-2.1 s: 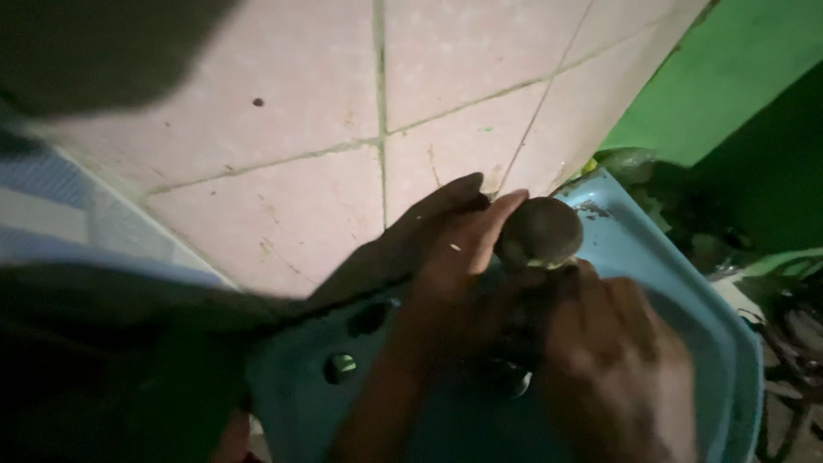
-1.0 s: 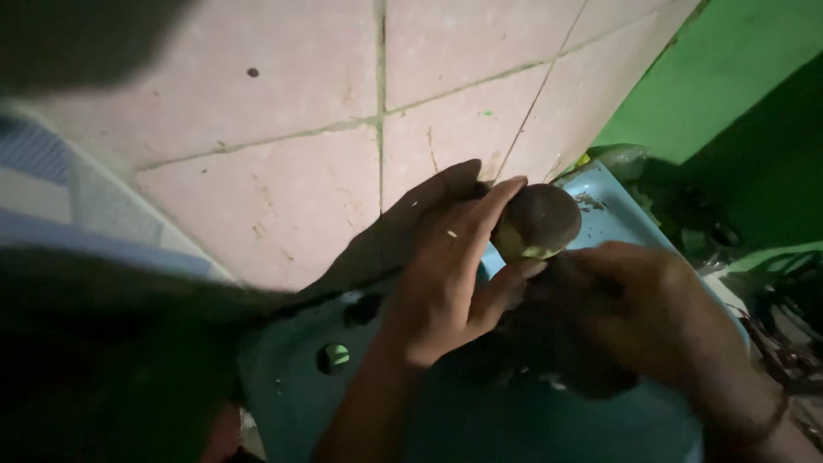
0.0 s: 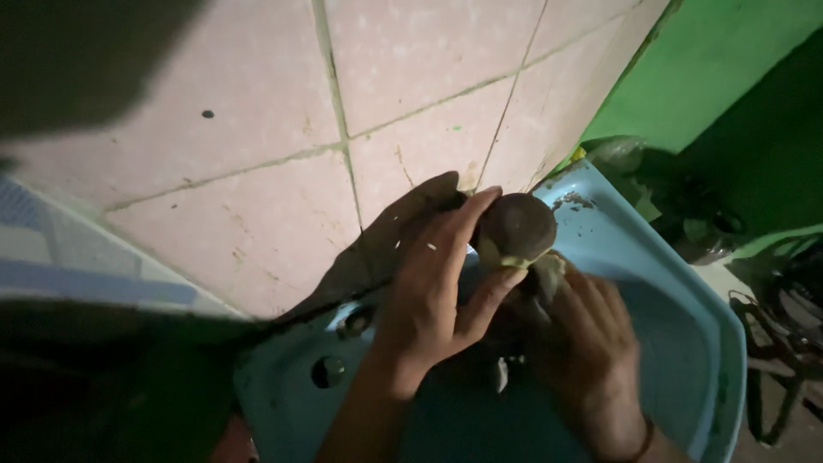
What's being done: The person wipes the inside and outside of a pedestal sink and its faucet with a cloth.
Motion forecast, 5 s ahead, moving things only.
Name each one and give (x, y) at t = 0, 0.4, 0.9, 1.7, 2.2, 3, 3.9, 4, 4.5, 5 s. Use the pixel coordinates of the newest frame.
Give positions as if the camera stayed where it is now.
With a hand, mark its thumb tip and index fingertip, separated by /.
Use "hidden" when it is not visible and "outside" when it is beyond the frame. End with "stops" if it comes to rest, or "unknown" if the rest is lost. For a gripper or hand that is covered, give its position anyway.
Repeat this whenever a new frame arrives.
grey-white cloth: (547, 283) (590, 254) (544, 256) (545, 237) (552, 280) (572, 241) (522, 223) (540, 265) (547, 273) (563, 283)
left hand: (517, 268)/(487, 190) (521, 275)/(486, 189) (509, 267)/(476, 188) (476, 250)/(473, 200) (472, 241)/(479, 194) (545, 236)/(515, 181) (554, 252)/(531, 211) (564, 249)/(536, 209) (571, 243)/(545, 199) (566, 236)/(541, 202)
right hand: (532, 320)/(536, 271) (589, 310)/(576, 251) (556, 311)/(539, 251) (580, 294)/(546, 222) (574, 290)/(549, 258) (565, 294)/(560, 239) (566, 291)/(544, 242) (563, 298)/(540, 258) (583, 323)/(550, 287) (584, 322)/(567, 275)

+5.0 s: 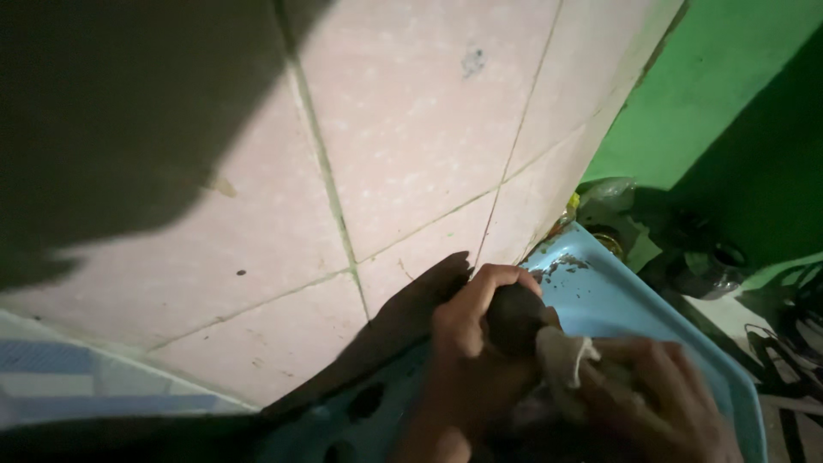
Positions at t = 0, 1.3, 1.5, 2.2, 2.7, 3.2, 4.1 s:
grey-white cloth: (566, 364) (577, 353) (579, 351) (577, 360) (540, 330) (544, 339) (548, 306)
left hand: (563, 326)/(536, 292) (548, 346)/(533, 298) (551, 345)/(535, 295) (554, 350)/(531, 287) (554, 331)/(536, 290) (559, 330)/(535, 282) (551, 331)/(521, 277)
right hand: (591, 403)/(569, 358) (574, 337)/(562, 307) (569, 338)/(559, 311) (630, 347)/(628, 320) (590, 360)/(590, 324) (583, 356)/(574, 316) (586, 350)/(569, 323)

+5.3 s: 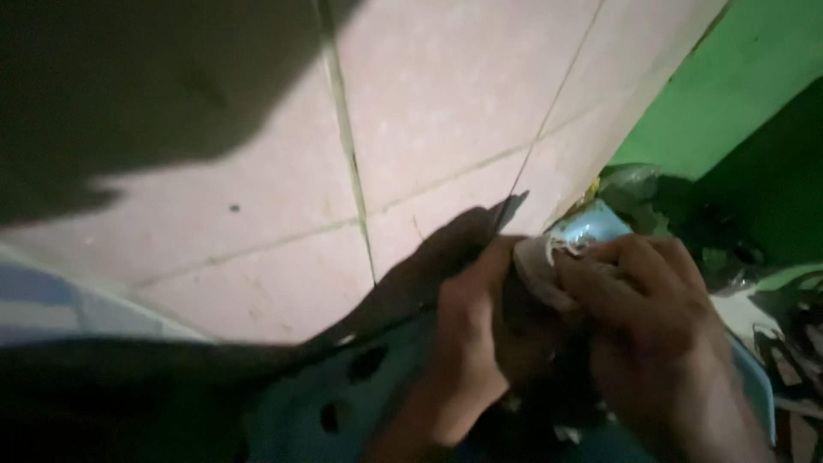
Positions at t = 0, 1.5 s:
grey-white cloth: (543, 270) (577, 284)
left hand: (572, 304)/(549, 252) (496, 283)/(508, 231)
right hand: (614, 333)/(573, 277) (577, 370)/(586, 271)

